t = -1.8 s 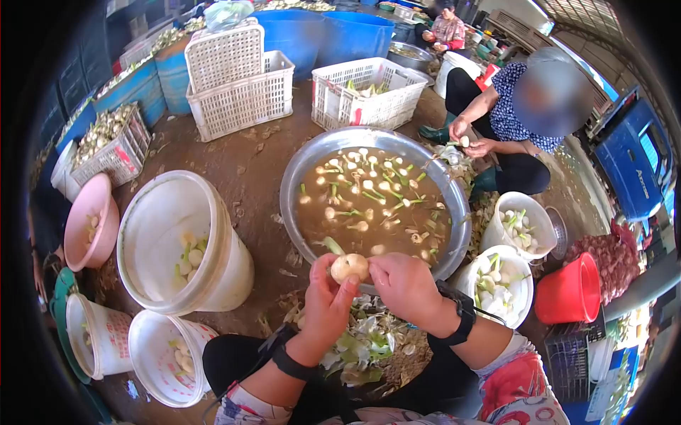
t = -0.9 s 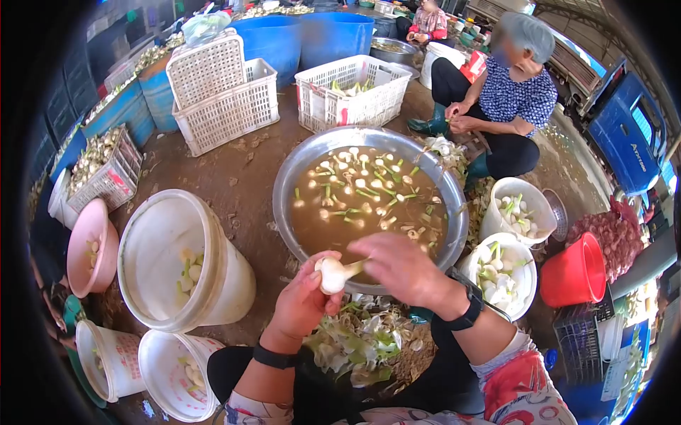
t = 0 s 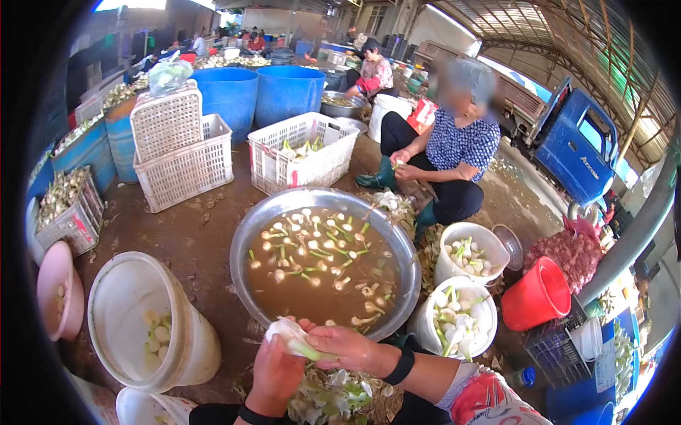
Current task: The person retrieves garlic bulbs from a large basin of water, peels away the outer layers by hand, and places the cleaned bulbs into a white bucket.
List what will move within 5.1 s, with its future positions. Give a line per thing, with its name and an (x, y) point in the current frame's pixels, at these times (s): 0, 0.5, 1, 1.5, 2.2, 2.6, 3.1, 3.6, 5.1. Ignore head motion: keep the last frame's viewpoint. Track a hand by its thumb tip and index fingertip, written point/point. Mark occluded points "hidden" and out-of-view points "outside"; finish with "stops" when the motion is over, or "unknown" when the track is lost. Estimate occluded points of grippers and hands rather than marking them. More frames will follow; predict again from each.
garlic bulb with green stem: (288, 337) (296, 327) (281, 342) (350, 309) hidden hidden hidden hidden hidden
garlic bulb with green stem: hidden hidden hidden hidden hidden hidden (291, 310) (305, 341) (298, 343)
left hand: (277, 338)/(289, 319) (260, 332)/(288, 327) (277, 343)/(290, 331) (299, 343)/(312, 342) (303, 343)/(311, 341) (308, 333)/(315, 333) (286, 311)/(288, 303) (308, 347)/(297, 333) (303, 340)/(306, 331)
right hand: (311, 334)/(308, 351) (318, 332)/(311, 339) (354, 299)/(353, 304) (351, 292)/(344, 299) (383, 281)/(377, 280) (353, 312)/(353, 311) (309, 307)/(298, 295) (328, 351)/(336, 349) (330, 344)/(329, 342)

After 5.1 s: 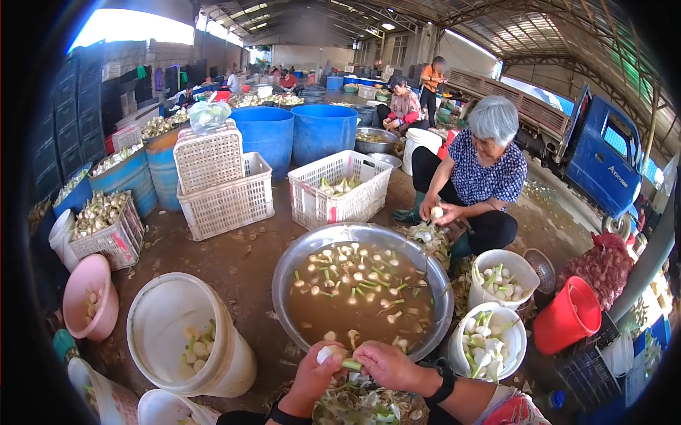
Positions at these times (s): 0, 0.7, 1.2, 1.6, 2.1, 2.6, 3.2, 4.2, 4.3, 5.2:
garlic bulb with green stem: (332, 356) (342, 368) (347, 354) (338, 353) (315, 342) (422, 310) hidden hidden hidden hidden
left hand: (336, 354)/(340, 347) (350, 368)/(350, 360) (336, 356)/(346, 340) (336, 359)/(334, 339) (292, 339)/(312, 330) (338, 360)/(343, 356) (344, 359)/(350, 358) (360, 361)/(366, 361) (358, 359)/(363, 359) (334, 345)/(334, 329)
right hand: (360, 357)/(359, 357) (355, 373)/(360, 372) (385, 330)/(380, 337) (353, 356)/(352, 370) (364, 375)/(366, 373) (423, 310)/(422, 310) (493, 297)/(490, 295) (405, 313)/(404, 310) (399, 316)/(399, 311) (362, 333)/(359, 329)

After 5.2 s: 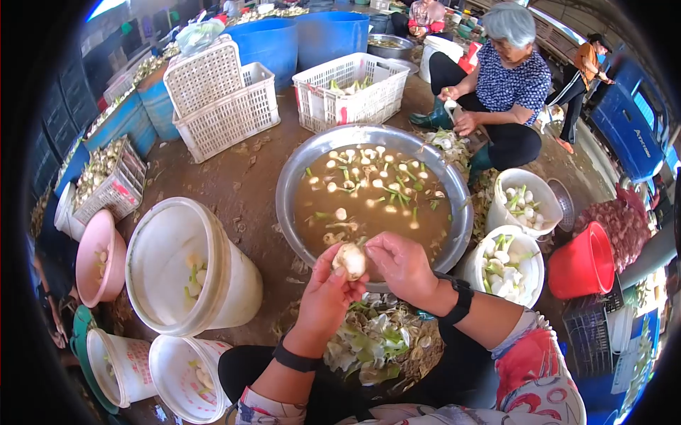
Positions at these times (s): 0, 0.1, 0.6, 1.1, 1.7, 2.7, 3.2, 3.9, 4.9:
garlic bulb with green stem: (349, 261) (328, 260) (321, 275) (368, 285) (346, 267) (353, 275) (354, 273) hidden hidden
left hand: (339, 265)/(340, 244) (315, 265)/(327, 247) (301, 264)/(326, 264) (369, 298)/(374, 279) (349, 275)/(348, 258) (344, 284)/(348, 260) (336, 273)/(338, 255) (354, 290)/(344, 282) (343, 278)/(348, 281)
right hand: (373, 249)/(369, 244) (383, 240)/(382, 239) (368, 276)/(366, 276) (399, 243)/(399, 242) (364, 287)/(367, 309) (383, 273)/(379, 287) (354, 294)/(356, 305) (398, 265)/(399, 266) (531, 221)/(526, 224)

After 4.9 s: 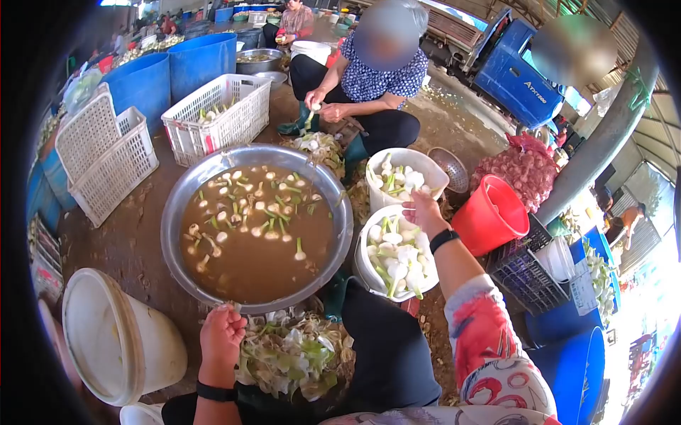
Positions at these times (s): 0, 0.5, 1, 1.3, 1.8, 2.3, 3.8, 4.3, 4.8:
garlic bulb with green stem: (300, 254) (300, 254) (226, 271) (213, 308) (221, 326) (190, 316) (199, 312) (214, 315) (217, 314)
left hand: (220, 307)/(227, 309) (246, 304)/(253, 306) (210, 278)/(210, 272) (188, 301)/(200, 291) (192, 312)/(205, 313) (165, 301)/(178, 304) (193, 316)/(179, 286) (205, 321)/(203, 292) (212, 320)/(217, 303)
right hand: (406, 195)/(404, 199) (297, 244)/(297, 240) (216, 249)/(220, 268) (203, 294)/(206, 295) (216, 326)/(228, 331) (221, 310)/(228, 312) (210, 306)/(222, 315) (217, 294)/(228, 311) (226, 258)/(228, 278)

